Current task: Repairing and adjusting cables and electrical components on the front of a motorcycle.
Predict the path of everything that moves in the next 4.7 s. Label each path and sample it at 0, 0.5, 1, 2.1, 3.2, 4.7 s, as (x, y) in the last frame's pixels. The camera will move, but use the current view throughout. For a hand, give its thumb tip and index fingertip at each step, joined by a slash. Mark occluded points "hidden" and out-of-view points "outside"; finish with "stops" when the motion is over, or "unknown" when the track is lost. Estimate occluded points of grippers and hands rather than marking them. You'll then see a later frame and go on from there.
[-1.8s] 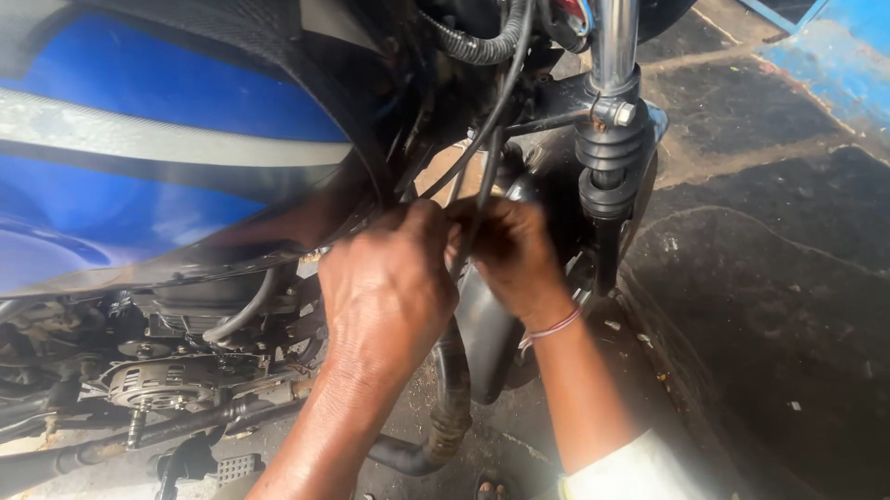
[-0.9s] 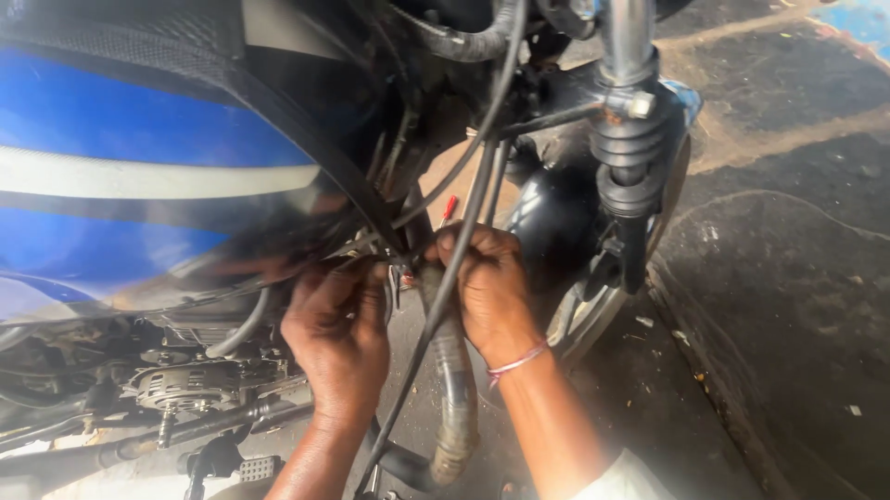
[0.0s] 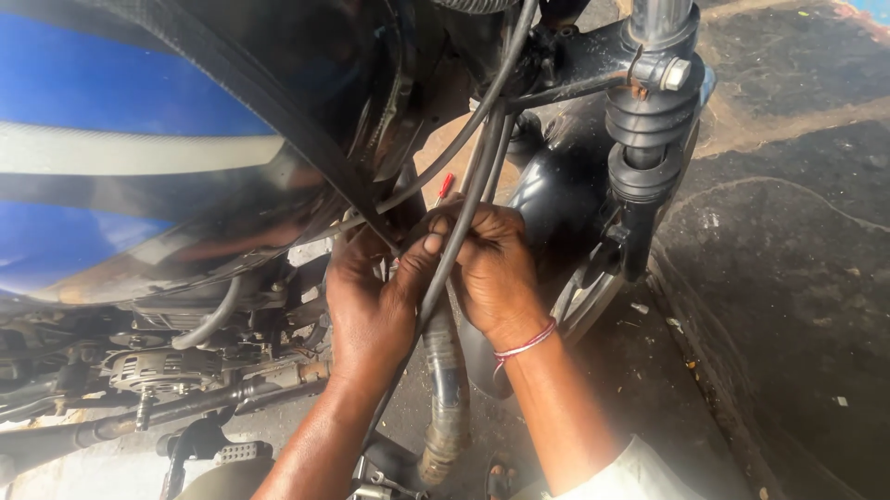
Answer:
black tank cover strap: (327, 160) (338, 161) (362, 160) (370, 157) (372, 146) (392, 164)
left hand: (438, 249)/(424, 229) (405, 267)/(404, 248) (396, 295)/(407, 271) (399, 331)/(408, 298) (377, 283)/(386, 255) (388, 279)/(397, 288)
right hand: (431, 233)/(436, 225) (431, 230)/(430, 228) (435, 229)/(433, 232) (405, 267)/(408, 251) (396, 239)/(396, 225) (391, 250)/(395, 244)

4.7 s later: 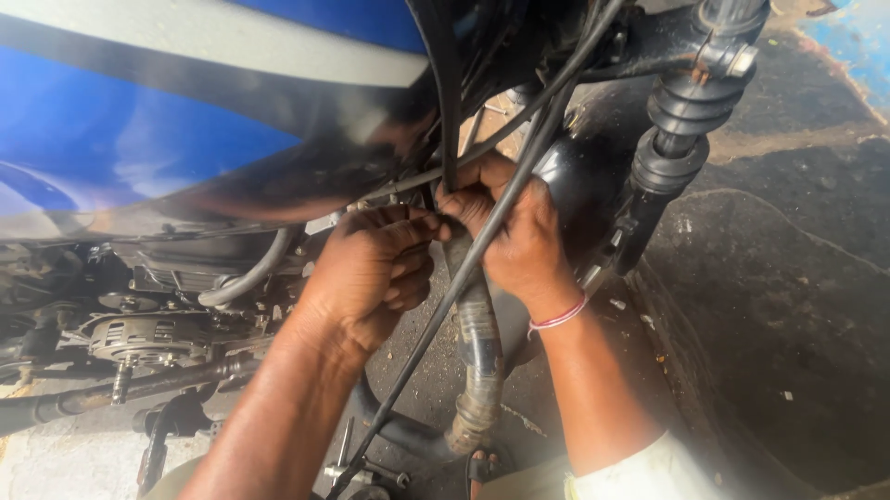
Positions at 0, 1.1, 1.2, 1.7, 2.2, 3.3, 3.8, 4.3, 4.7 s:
black tank cover strap: (448, 104) (398, 97) (404, 108) (397, 112) (412, 91) (481, 114) (500, 186) (491, 174) (481, 159)
left hand: (433, 230)/(444, 240) (429, 221)/(433, 233) (440, 219)/(437, 228) (435, 198)/(437, 184) (445, 202)/(430, 200) (490, 237)/(484, 228) (469, 290)/(442, 283) (507, 324)/(513, 293) (506, 280)/(496, 273)
right hand: (439, 199)/(443, 193) (450, 240)/(437, 222) (451, 239)/(441, 229) (494, 224)/(477, 241) (510, 214)/(486, 230) (511, 227)/(506, 215) (547, 278)/(529, 251) (580, 349)/(583, 318) (513, 282)/(518, 260)

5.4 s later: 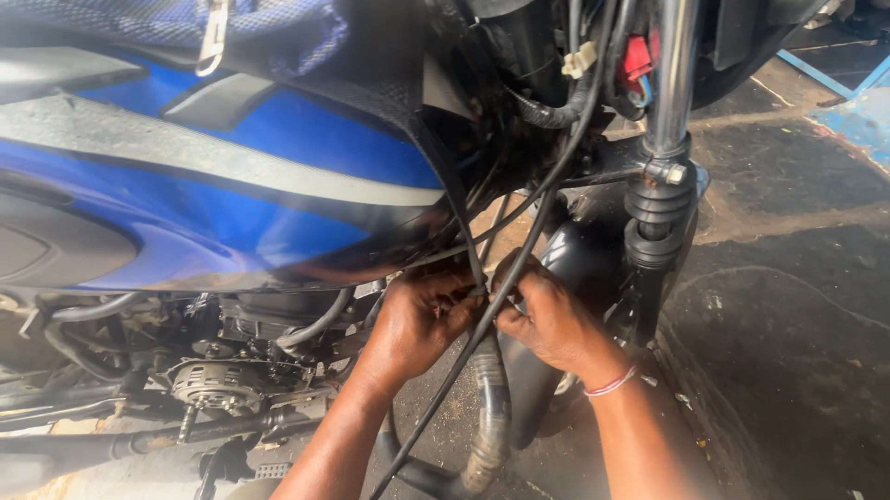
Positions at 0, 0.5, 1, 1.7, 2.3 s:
black tank cover strap: (453, 194) (460, 184) (447, 190) (519, 217) (515, 218)
left hand: (477, 305)/(483, 281) (473, 296)/(474, 283) (475, 290)/(473, 284) (488, 275)/(489, 272) (491, 267)/(488, 252)
right hand: (498, 314)/(500, 293) (485, 297)/(489, 280) (503, 303)/(485, 286) (536, 284)/(525, 266) (512, 285)/(511, 264)

